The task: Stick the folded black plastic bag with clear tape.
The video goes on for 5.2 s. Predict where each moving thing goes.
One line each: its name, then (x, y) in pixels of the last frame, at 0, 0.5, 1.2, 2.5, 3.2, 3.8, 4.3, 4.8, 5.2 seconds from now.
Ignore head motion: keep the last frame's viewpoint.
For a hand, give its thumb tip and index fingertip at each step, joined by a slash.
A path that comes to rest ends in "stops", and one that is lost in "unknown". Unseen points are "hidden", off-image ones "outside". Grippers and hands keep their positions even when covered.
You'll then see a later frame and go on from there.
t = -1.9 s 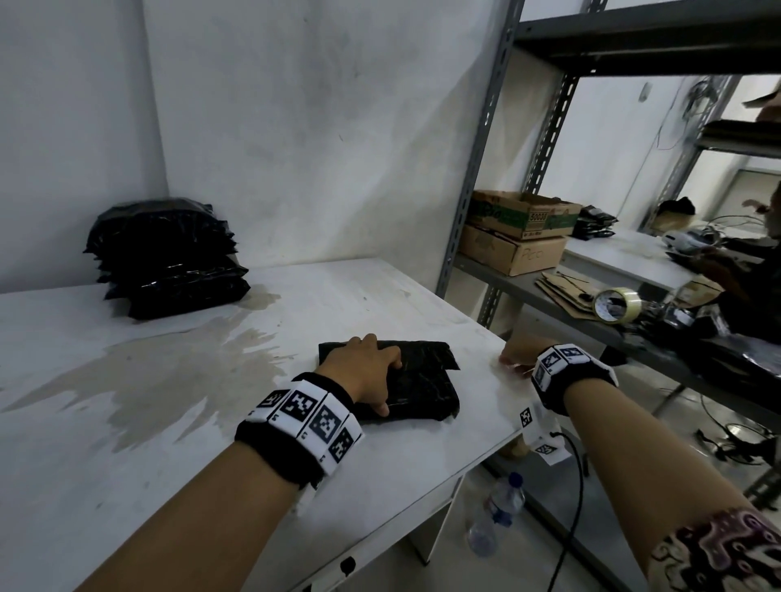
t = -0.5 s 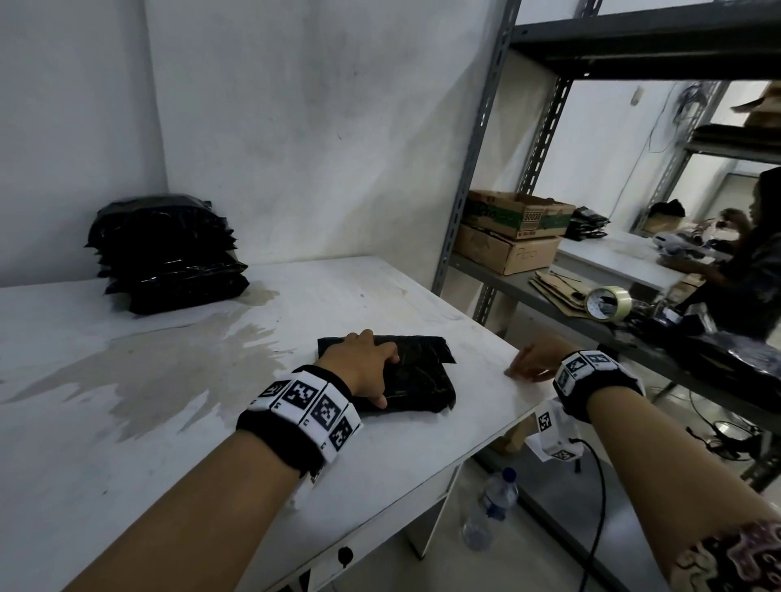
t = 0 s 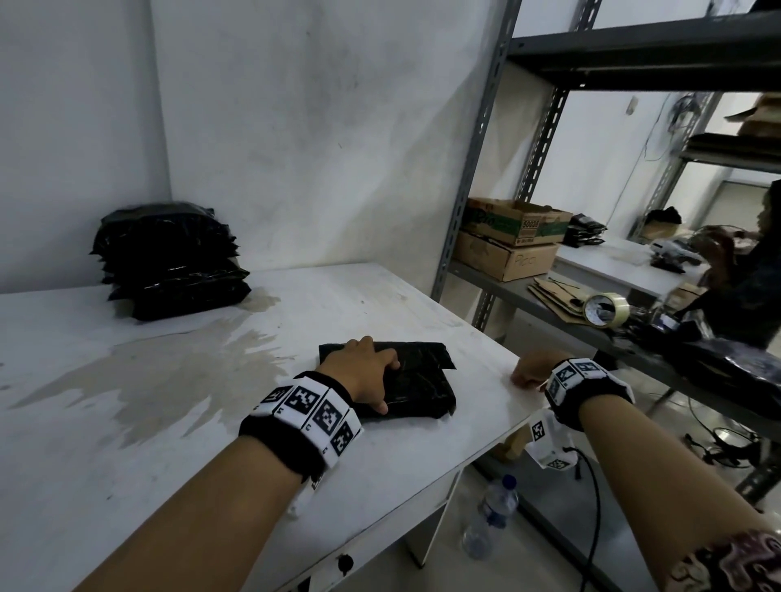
strip of clear tape: hidden hidden hidden hidden hidden hidden (485, 328) (469, 309) (458, 273)
right hand: (514, 378)/(524, 383) (513, 387)/(521, 384) (520, 391)/(530, 395) (530, 398)/(537, 391) (527, 402)/(532, 398) (514, 375)/(519, 370) (492, 319)/(491, 319) (478, 290)/(476, 290) (467, 238)/(468, 238)

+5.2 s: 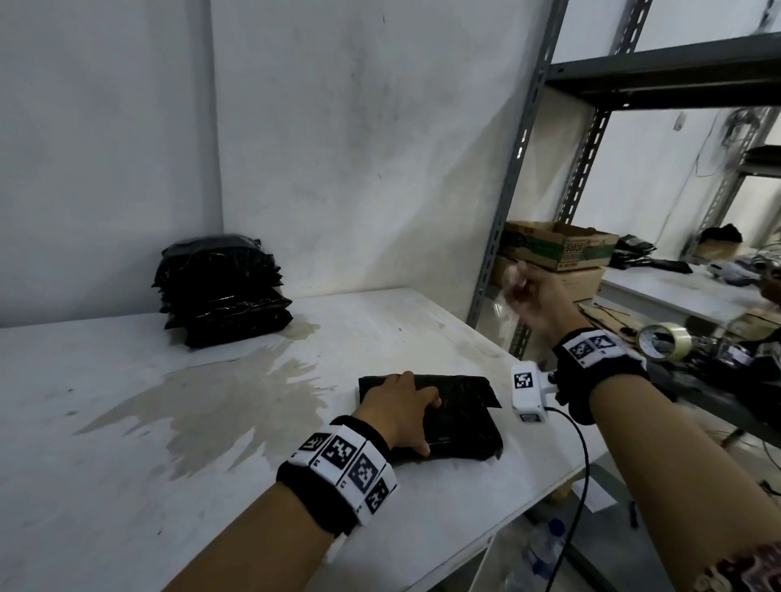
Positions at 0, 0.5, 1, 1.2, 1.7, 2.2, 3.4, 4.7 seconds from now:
strip of clear tape: (503, 305) (471, 297) (445, 298) (439, 307) (430, 291) (414, 349) (426, 382) (430, 380)
left hand: (427, 452)/(436, 400) (444, 430)/(436, 396) (409, 378)/(414, 385) (396, 346)/(402, 357) (398, 321)/(397, 326) (360, 344)/(357, 343) (370, 381)/(367, 384) (371, 370)/(376, 377)
right hand: (512, 269)/(513, 269) (469, 236)/(472, 241) (459, 240)/(456, 246) (456, 244)/(452, 249) (465, 234)/(467, 238) (474, 342)/(469, 344) (483, 374)/(479, 373) (487, 380)/(488, 377)

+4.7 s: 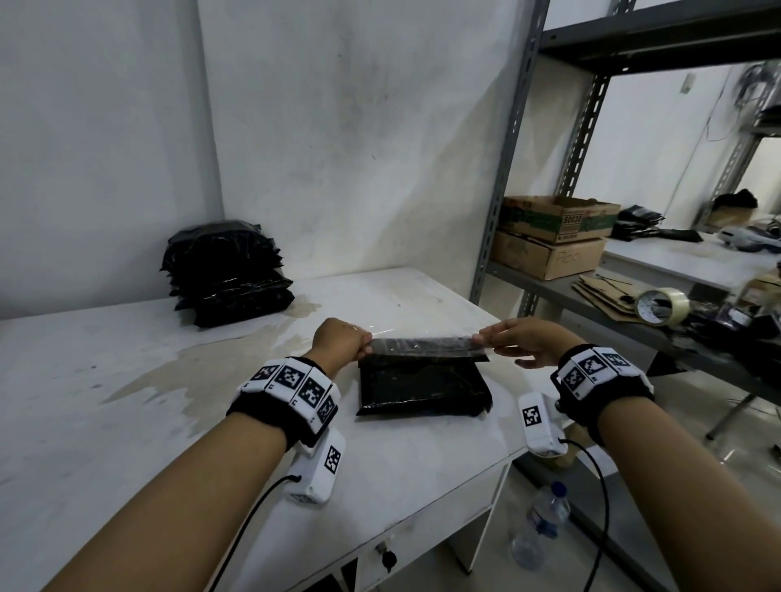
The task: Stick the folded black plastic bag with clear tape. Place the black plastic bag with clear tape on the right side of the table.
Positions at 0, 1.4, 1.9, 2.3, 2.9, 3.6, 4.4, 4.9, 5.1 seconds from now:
folded black plastic bag: (422, 381) (422, 381) (422, 381) (421, 382) (353, 365) (61, 426) (50, 422) (49, 439) (44, 442)
strip of clear tape: (422, 345) (416, 353) (416, 358) (414, 363) (351, 345) (58, 403) (50, 396) (51, 412) (70, 409)
left hand: (366, 338)/(370, 343) (358, 360)/(362, 356) (363, 364)/(367, 366) (364, 376)/(359, 376) (286, 354)/(289, 351) outside outside outside (42, 411)/(1, 359)
right hand: (477, 343)/(479, 342) (467, 351)/(472, 353) (464, 355)/(469, 354) (463, 359)/(469, 358) (401, 339)/(401, 344) (144, 378)/(141, 391) (135, 376)/(134, 389) (125, 387)/(122, 401) (115, 393)/(113, 407)

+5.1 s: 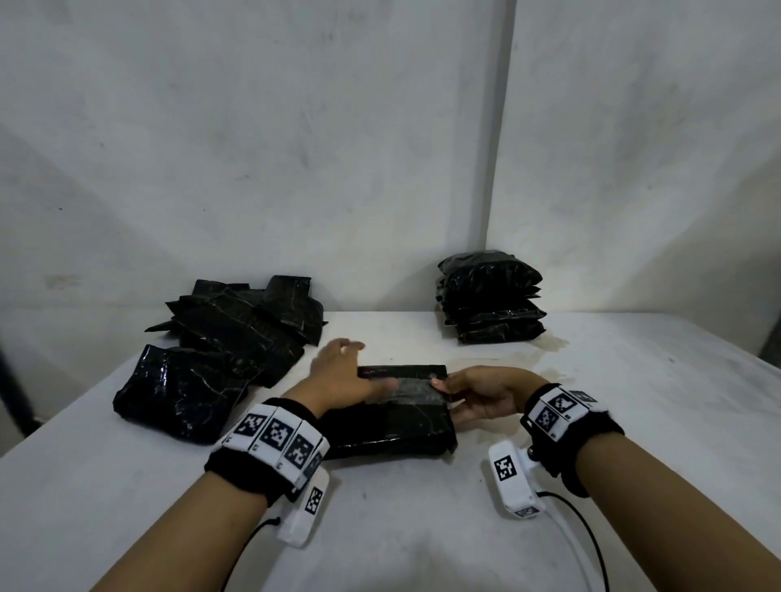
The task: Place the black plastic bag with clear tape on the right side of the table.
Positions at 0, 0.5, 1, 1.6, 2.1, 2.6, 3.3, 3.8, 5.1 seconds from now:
folded black plastic bag: (388, 411) (386, 419) (386, 420) (385, 421) (387, 422) (386, 421) (384, 421) (380, 396) (381, 312)
strip of clear tape: (403, 391) (401, 393) (401, 396) (398, 395) (400, 396) (399, 396) (396, 396) (380, 374) (373, 302)
left hand: (394, 388)/(365, 343) (408, 422)/(383, 368) (410, 424)/(383, 371) (409, 425)/(383, 372) (410, 426)/(383, 372) (411, 427)/(383, 373) (396, 398)/(374, 365) (342, 374)/(334, 379) (356, 336)/(353, 328)
right hand: (431, 387)/(426, 398) (440, 370)/(443, 374) (438, 386)/(437, 390) (424, 385)/(418, 380) (430, 378)/(434, 384) (434, 387)/(433, 380) (419, 388)/(433, 403) (419, 355)/(409, 375) (374, 327)/(386, 304)

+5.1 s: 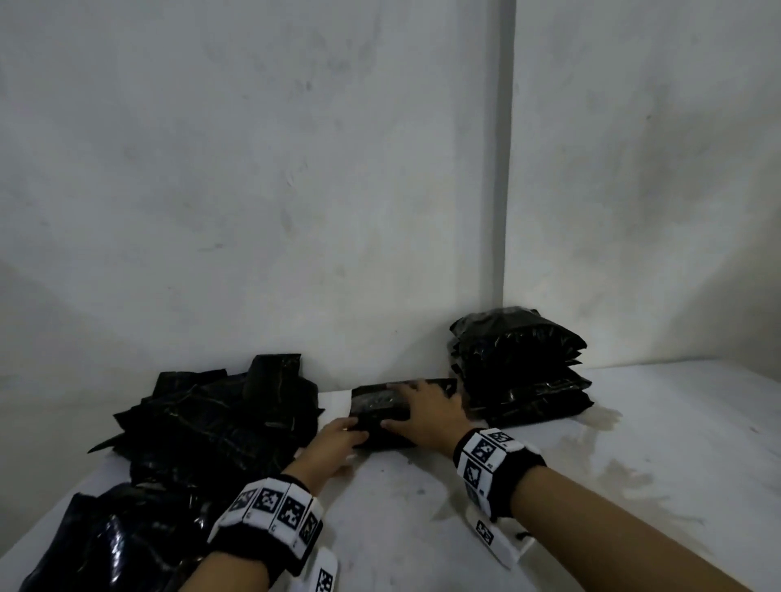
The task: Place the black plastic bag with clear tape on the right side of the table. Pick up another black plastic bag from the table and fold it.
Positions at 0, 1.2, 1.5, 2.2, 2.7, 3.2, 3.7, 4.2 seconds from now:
folded black plastic bag: (397, 413) (420, 410) stops
strip of clear tape: (384, 398) (412, 384) stops
black plastic bag: (116, 543) (159, 552) (174, 539) (337, 453) (429, 479) (461, 449) (442, 497) (482, 473)
left hand: (364, 435)/(358, 420) (127, 517)/(55, 535) (147, 508)/(53, 543) (288, 374)/(261, 385) (385, 382)/(367, 368) (411, 375)/(415, 376) (422, 378)/(436, 383) (460, 363)/(463, 362)
right hand: (386, 420)/(396, 384) (145, 563)/(207, 489) (245, 511)/(246, 511) (403, 404)/(382, 416) (524, 382)/(505, 392) (565, 363)/(548, 366) (539, 371)/(554, 369) (497, 407)/(485, 406)

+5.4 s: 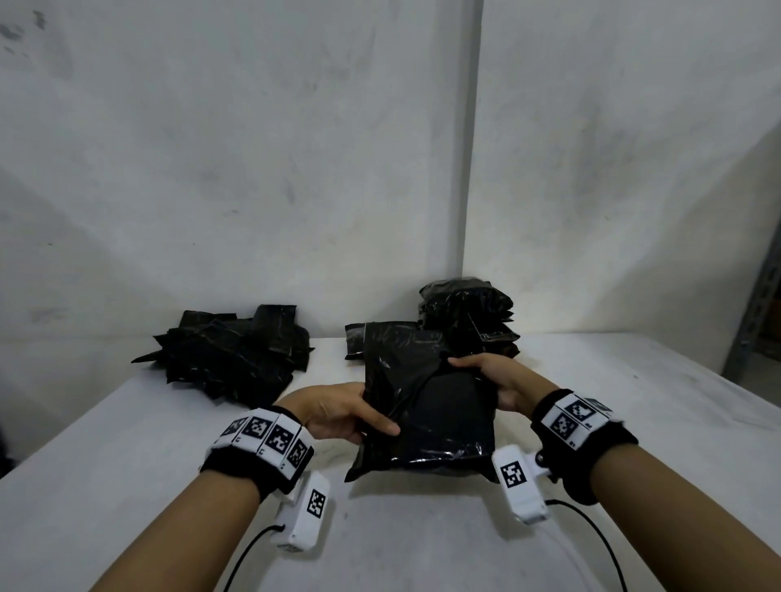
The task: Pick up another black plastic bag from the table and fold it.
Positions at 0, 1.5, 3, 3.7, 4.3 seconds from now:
black plastic bag: (427, 409) (417, 440) (408, 442) (411, 451) (412, 453)
left hand: (392, 436)/(411, 419) (369, 382)/(359, 388) (368, 414)/(373, 406) (382, 451)/(382, 439) (405, 435)/(392, 410)
right hand: (448, 365)/(440, 372) (457, 386)/(454, 389) (458, 413)/(452, 414) (459, 465)/(457, 442) (459, 467)/(463, 446)

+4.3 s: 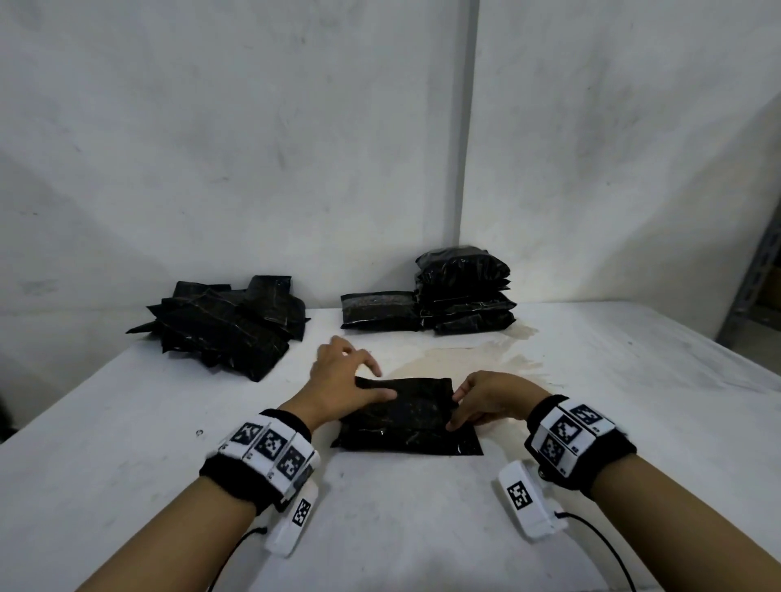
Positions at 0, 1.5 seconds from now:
left hand: (399, 399)/(386, 374) (432, 502)/(452, 417)
right hand: (453, 429)/(456, 408) (459, 383)/(470, 393)

